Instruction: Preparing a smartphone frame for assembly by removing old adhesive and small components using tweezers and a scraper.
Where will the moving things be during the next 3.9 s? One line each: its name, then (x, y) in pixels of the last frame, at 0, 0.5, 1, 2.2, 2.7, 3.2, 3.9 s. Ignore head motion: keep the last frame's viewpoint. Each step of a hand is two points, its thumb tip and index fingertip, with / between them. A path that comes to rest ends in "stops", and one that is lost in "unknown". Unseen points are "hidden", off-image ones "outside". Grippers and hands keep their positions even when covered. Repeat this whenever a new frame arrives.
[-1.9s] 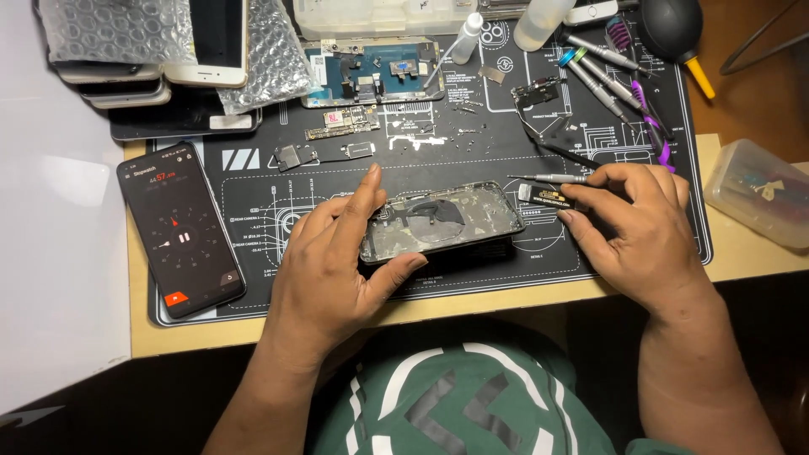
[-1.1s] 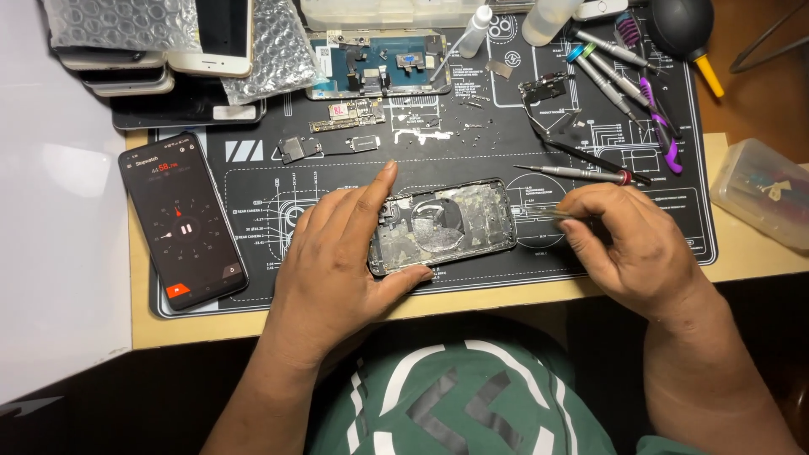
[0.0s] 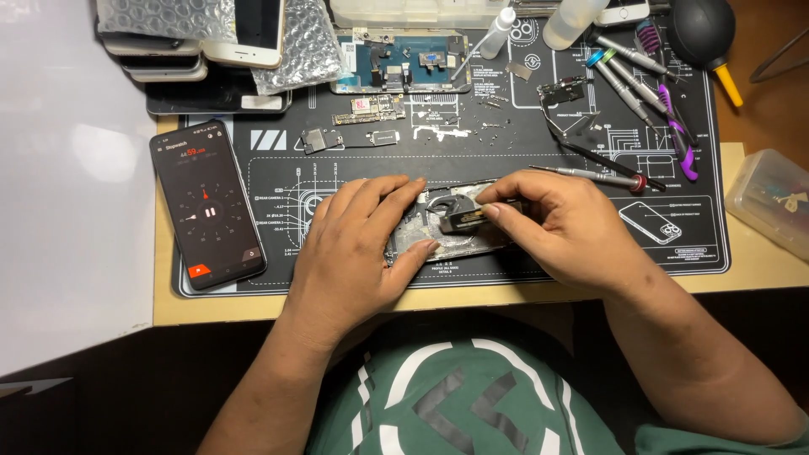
flat black scraper with metal tip: (475, 216) (514, 205) (513, 210) (477, 201) (511, 193) (518, 194) (540, 204)
round copper charging coil with black backing: (445, 214) (463, 219) (462, 219) (457, 225) (433, 222) (405, 219) (373, 175)
left hand: (432, 242)/(422, 183) (454, 226)/(445, 212) (441, 201)/(435, 199) (426, 202)/(428, 200) (433, 219)/(434, 215) (420, 210)/(438, 198) (331, 193)/(360, 194)
right hand: (492, 210)/(482, 201) (539, 197)/(529, 182) (538, 203)/(527, 187) (488, 213)/(484, 197) (520, 203)/(515, 181) (528, 203)/(524, 180) (548, 213)/(550, 189)

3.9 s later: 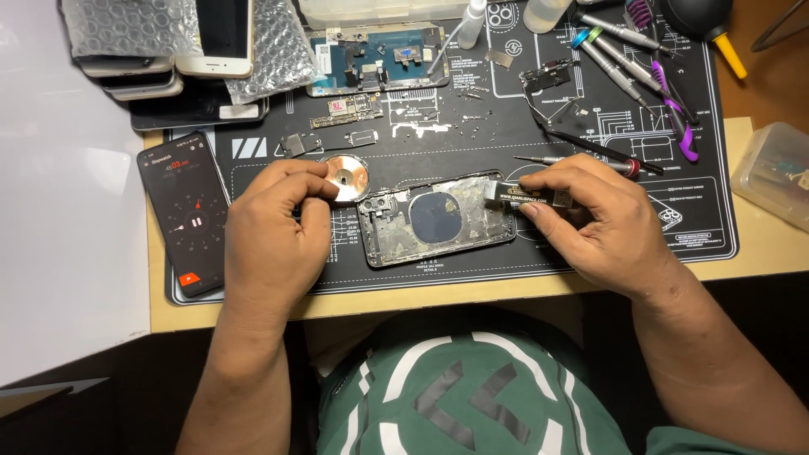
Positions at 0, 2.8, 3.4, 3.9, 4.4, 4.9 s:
smartphone back frame: (436, 219) (439, 209) (440, 207) (441, 205) (441, 202) (447, 216)
flat black scraper with metal tip: (526, 196) (567, 157) (547, 183) (548, 183) (551, 183) (559, 192)
round copper charging coil with black backing: (344, 178) (317, 177) stops
silver screwdriver with red cap: (599, 164) (599, 164) (599, 164) (599, 164) (599, 164) (588, 145)
left hand: (304, 199)/(335, 197) (413, 254)/(346, 150) (410, 251)/(335, 150) (409, 249)/(335, 149) (410, 250)/(336, 147) (422, 268)/(367, 162)
right hand: (527, 206)/(527, 182) (566, 421)/(488, 364) (553, 188)/(550, 179) (550, 187)/(548, 179) (548, 188)/(547, 182) (616, 151)/(613, 145)

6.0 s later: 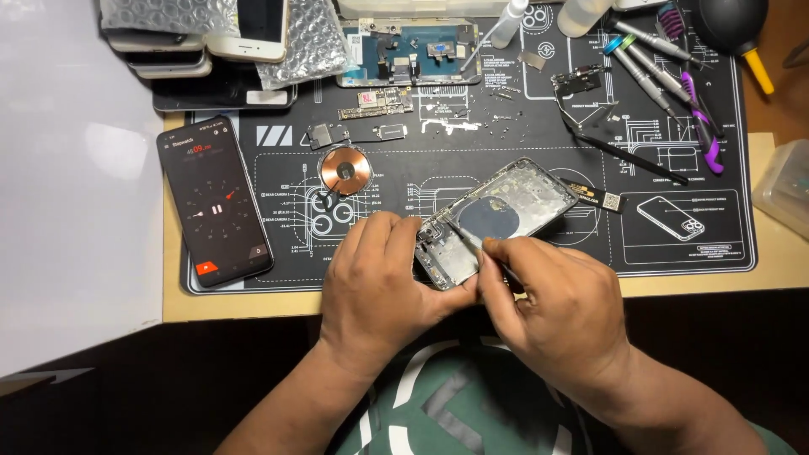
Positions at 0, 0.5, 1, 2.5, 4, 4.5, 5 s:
smartphone back frame: (492, 222) (490, 225) (491, 220) (489, 221) (462, 225) stops
silver screwdriver with red cap: (490, 258) (485, 253) (473, 243) (485, 239) (494, 138) (497, 153) (500, 168)
left hand: (486, 263)/(414, 240) (484, 264)/(414, 240) (482, 258)/(412, 247) (472, 263)/(409, 250) (439, 272)/(399, 189) (438, 270)/(398, 187) (447, 265)/(399, 187)
right hand: (489, 259)/(495, 258) (487, 257)/(493, 260) (481, 254)/(485, 254) (475, 258)/(509, 263) (500, 164)/(480, 129) (463, 167)/(417, 139) (498, 190)/(480, 145)

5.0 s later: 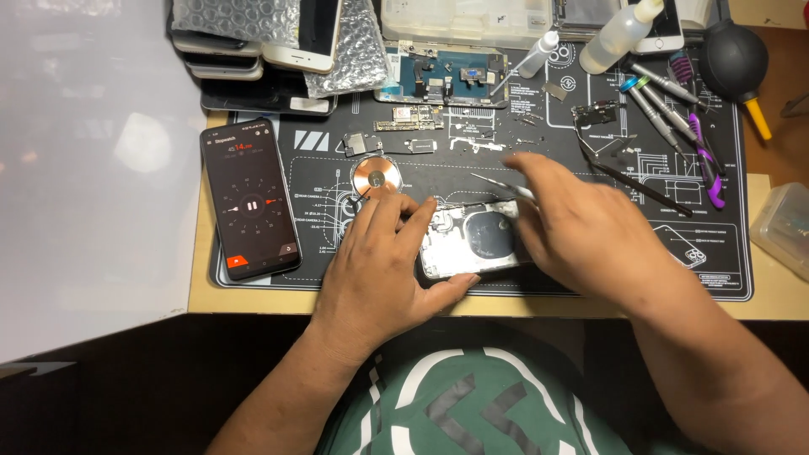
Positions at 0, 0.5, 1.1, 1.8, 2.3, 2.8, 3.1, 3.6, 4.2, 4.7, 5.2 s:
smartphone back frame: (489, 238) (513, 241) (512, 243) (510, 244) (510, 245) (508, 250) (511, 243) stops
silver screwdriver with red cap: (521, 191) (504, 254) (490, 259) (489, 266) (517, 269) (553, 260) (564, 244) (542, 258) (530, 256) (533, 256) (543, 252)
left hand: (473, 278)/(433, 201) (503, 299)/(433, 243) (501, 296)/(434, 240) (504, 298)/(437, 193) (507, 308)/(441, 198) (497, 301)/(444, 198) (503, 294)/(436, 193) (505, 294)/(439, 193) (504, 290)/(439, 198) stops
right hand: (524, 211)/(510, 168) (511, 265)/(512, 252) (493, 266)/(495, 259) (498, 268)/(497, 261) (522, 272)/(520, 269) (549, 263)/(548, 258) (556, 252)/(564, 240) (544, 274)/(542, 259) (535, 269)/(532, 258) (538, 269)/(537, 262) (547, 265)/(544, 248)

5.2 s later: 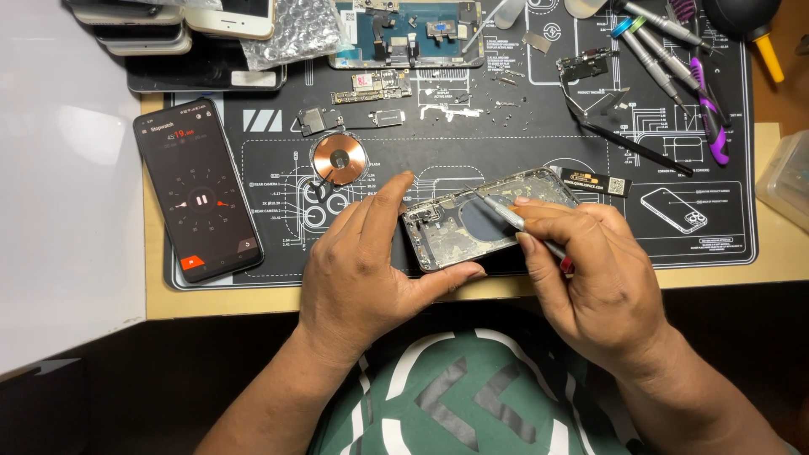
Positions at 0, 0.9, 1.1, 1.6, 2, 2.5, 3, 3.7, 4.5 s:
smartphone back frame: (490, 219) (491, 220) (490, 221) (487, 222) (485, 223) (481, 225) (479, 220) (471, 223) (469, 230)
silver screwdriver with red cap: (523, 229) (522, 232) (503, 243) (467, 251) (458, 249) (444, 252) (428, 256) (433, 244) (431, 244)
left hand: (482, 274)/(405, 178) (483, 278)/(406, 170) (481, 283)/(396, 159) (475, 276)/(387, 157) (478, 282)/(387, 158) (466, 270)/(385, 155) (428, 257)/(370, 155) (466, 271)/(369, 149) (469, 281)/(364, 146)
right hand: (527, 242)/(524, 224) (524, 250)/(522, 235) (504, 262)/(502, 244) (470, 266)/(472, 252) (462, 267)/(465, 259) (431, 264)/(433, 256) (418, 275)/(410, 293) (439, 281)/(436, 267) (425, 295)/(427, 265)

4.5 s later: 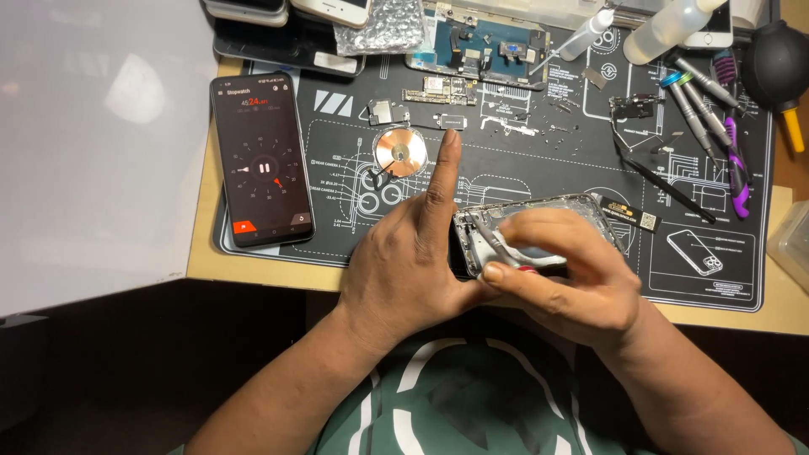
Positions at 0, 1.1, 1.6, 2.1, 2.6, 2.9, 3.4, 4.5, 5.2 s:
silver screwdriver with red cap: (498, 244) (503, 225) (497, 232) (484, 243) (480, 221) (478, 220) (485, 235) (587, 216) (580, 198)
left hand: (524, 285)/(448, 144) (529, 293)/(446, 139) (527, 287)/(447, 140) (501, 267)/(438, 138) (526, 287)/(441, 134) (523, 281)/(438, 132) (521, 280)/(436, 131) (506, 294)/(478, 148) (491, 284)/(467, 147)
right hand: (483, 291)/(495, 263) (533, 240)/(538, 227) (509, 263)/(513, 248) (489, 275)/(486, 262) (517, 249)/(507, 230) (519, 240)/(510, 220) (499, 258)/(495, 243) (585, 225)/(653, 177) (574, 212)/(630, 160)

